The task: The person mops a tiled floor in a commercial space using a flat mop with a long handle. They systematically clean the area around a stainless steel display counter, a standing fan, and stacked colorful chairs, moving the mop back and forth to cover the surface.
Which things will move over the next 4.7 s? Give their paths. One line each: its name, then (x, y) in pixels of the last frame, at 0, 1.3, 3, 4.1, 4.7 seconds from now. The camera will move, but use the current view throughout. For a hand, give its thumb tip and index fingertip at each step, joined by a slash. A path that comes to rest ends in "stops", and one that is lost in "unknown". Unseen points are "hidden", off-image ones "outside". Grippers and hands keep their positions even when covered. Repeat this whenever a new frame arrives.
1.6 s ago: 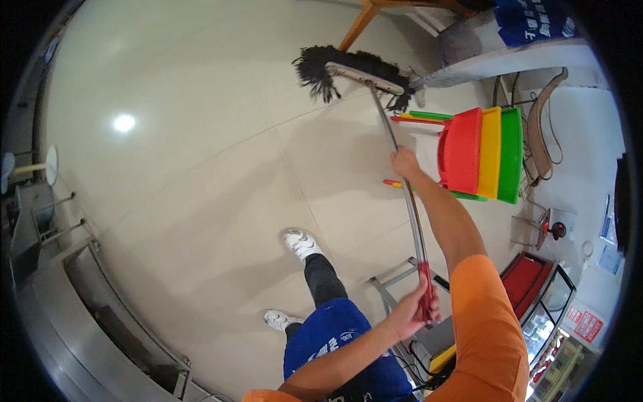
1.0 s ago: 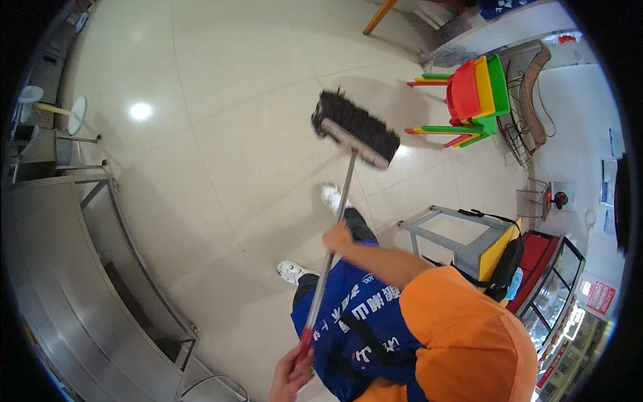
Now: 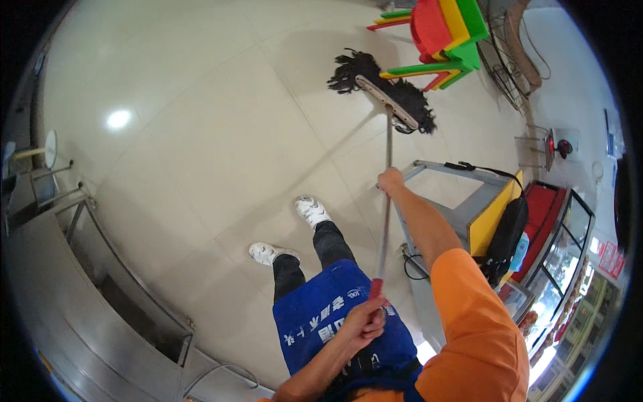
long-handled mop with black head: (389, 156) (340, 153) (233, 284) (186, 327) (290, 364)
left hand: (376, 299)/(381, 305) (303, 300)/(317, 294) (319, 399)/(325, 392) (256, 374)/(256, 371) outside
right hand: (378, 177)/(378, 183) (348, 159)/(350, 164) (265, 314)/(265, 296) (200, 305)/(205, 296) (322, 379)/(326, 376)

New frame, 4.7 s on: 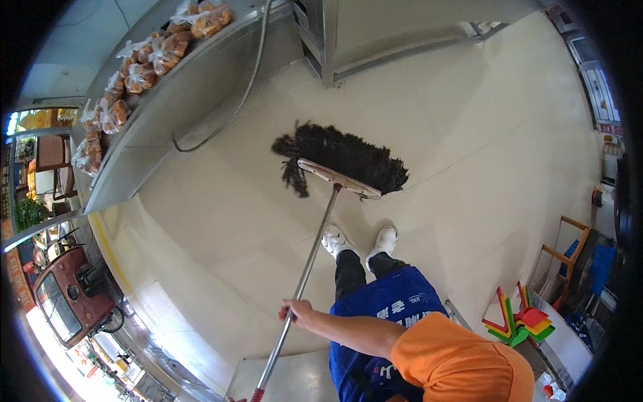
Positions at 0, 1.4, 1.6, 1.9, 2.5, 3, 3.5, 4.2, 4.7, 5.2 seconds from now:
long-handled mop with black head: (315, 246) (416, 238) (371, 278) (400, 260) (480, 254) (388, 319) (445, 322) (418, 333) (396, 313) (409, 256)
left hand: (246, 396)/(250, 395) (320, 351)/(325, 352) (259, 395)/(263, 387) (296, 383)/(301, 383) (419, 324)/(419, 334) (289, 393)/(289, 397) (371, 383)/(369, 388) outside (278, 392)/(281, 396) (322, 371)/(319, 375)
right hand: (283, 297)/(287, 301) (373, 256)/(375, 257) (327, 298)/(331, 300) (355, 285)/(351, 289) (456, 254)/(454, 257) (344, 304)/(342, 304) (408, 309)/(406, 312) (381, 324)/(379, 326) (353, 314)/(354, 314) (378, 257)/(377, 259)

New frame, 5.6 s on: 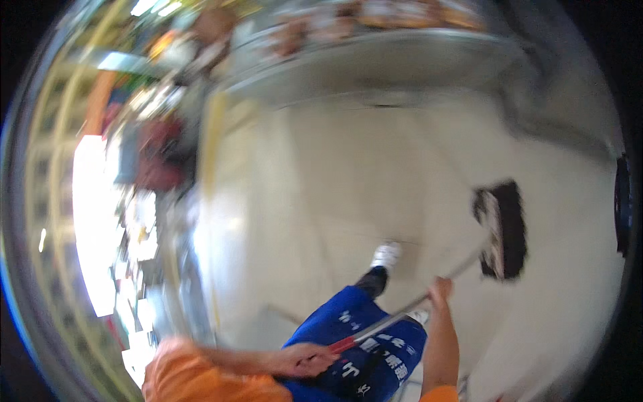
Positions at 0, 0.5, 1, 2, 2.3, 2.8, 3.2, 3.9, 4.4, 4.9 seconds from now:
long-handled mop with black head: (460, 268) (493, 302) (480, 252) (524, 216) (483, 207) (436, 152) (384, 172) (378, 161) (388, 141) (384, 164)
left hand: (333, 355)/(328, 357) (425, 364)/(420, 368) (370, 380)/(373, 380) (447, 324)/(444, 329) (379, 305)/(373, 308) (347, 258)/(343, 262) (283, 274)/(288, 273) (279, 291)/(283, 295) (297, 255)/(301, 254) (273, 289)/(270, 289)
right hand: (431, 282)/(431, 284) (508, 276)/(508, 278) (449, 275)/(450, 279) (506, 226)/(502, 235) (465, 240)/(467, 241) (433, 189)/(435, 193) (374, 214)/(387, 210) (372, 205)/(383, 202) (394, 182)/(403, 182) (370, 202)/(371, 209)

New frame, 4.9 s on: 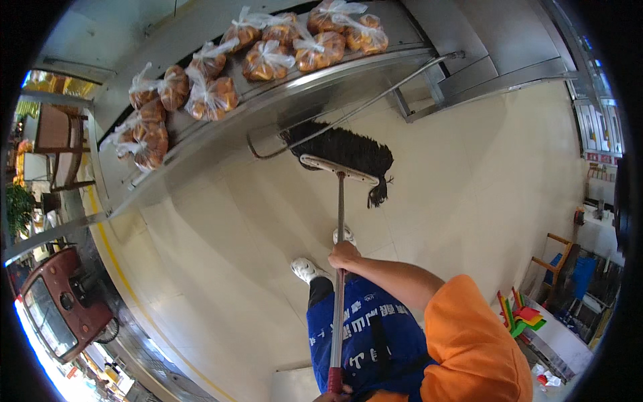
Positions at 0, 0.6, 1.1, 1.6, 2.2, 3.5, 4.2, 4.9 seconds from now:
long-handled mop with black head: (341, 221) (338, 164) (220, 253) (176, 264) (311, 204) (161, 291) (250, 235) (438, 261)
left hand: (331, 385)/(330, 388) (300, 275)/(309, 269) (182, 377)/(187, 376) (139, 360)/(137, 356) (163, 314)/(163, 307) (138, 389)/(143, 391) (141, 345)/(142, 342) (388, 324)/(384, 323)
right hand: (334, 257)/(339, 263) (347, 173)/(356, 180) (213, 292)/(223, 293) (155, 287)/(156, 290) (273, 210)/(271, 215) (157, 318)/(159, 323) (215, 256)/(215, 258) (409, 266)/(409, 270)

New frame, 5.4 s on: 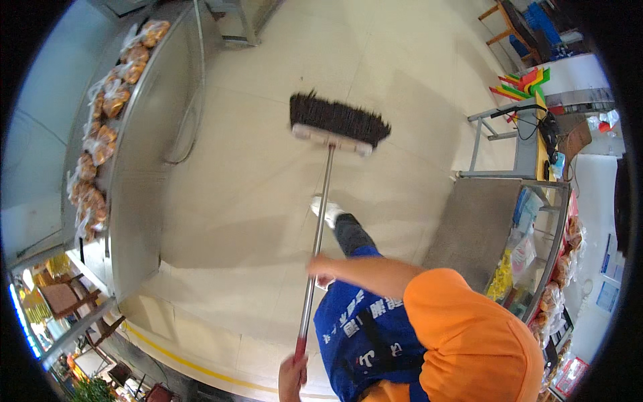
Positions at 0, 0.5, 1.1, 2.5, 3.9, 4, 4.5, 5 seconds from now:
long-handled mop with black head: (323, 209) (305, 286) (380, 187) (275, 193) (452, 141) (446, 161) (398, 255) (447, 163)
left hand: (307, 359)/(307, 364) outside (316, 361)/(302, 357) (246, 374)/(258, 369) (439, 223)/(446, 237) (414, 254)/(421, 269) (349, 368)/(354, 369) (449, 267)/(447, 271)
right hand: (312, 283)/(316, 280) (294, 349)/(297, 352) (347, 226)/(350, 230) (264, 245)/(275, 244) (433, 162)/(434, 165) (419, 186)/(421, 188) (365, 303)/(366, 303) (425, 193)/(428, 196)

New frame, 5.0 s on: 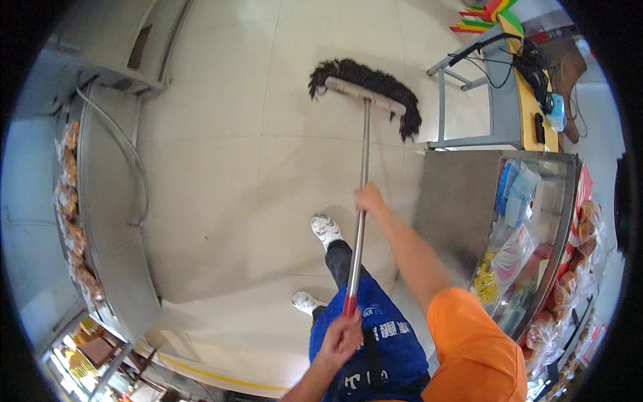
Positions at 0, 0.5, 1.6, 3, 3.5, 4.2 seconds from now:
long-handled mop with black head: (365, 161) (313, 210) (268, 251) (226, 364) (176, 310) (189, 328)
left hand: (354, 318)/(353, 322) (304, 362)/(312, 359) outside outside outside outside
right hand: (358, 199)/(365, 201) (315, 244)/(325, 232) (282, 295)/(291, 283) (246, 397)/(247, 398) (219, 328)/(219, 329) (225, 338)/(225, 329)

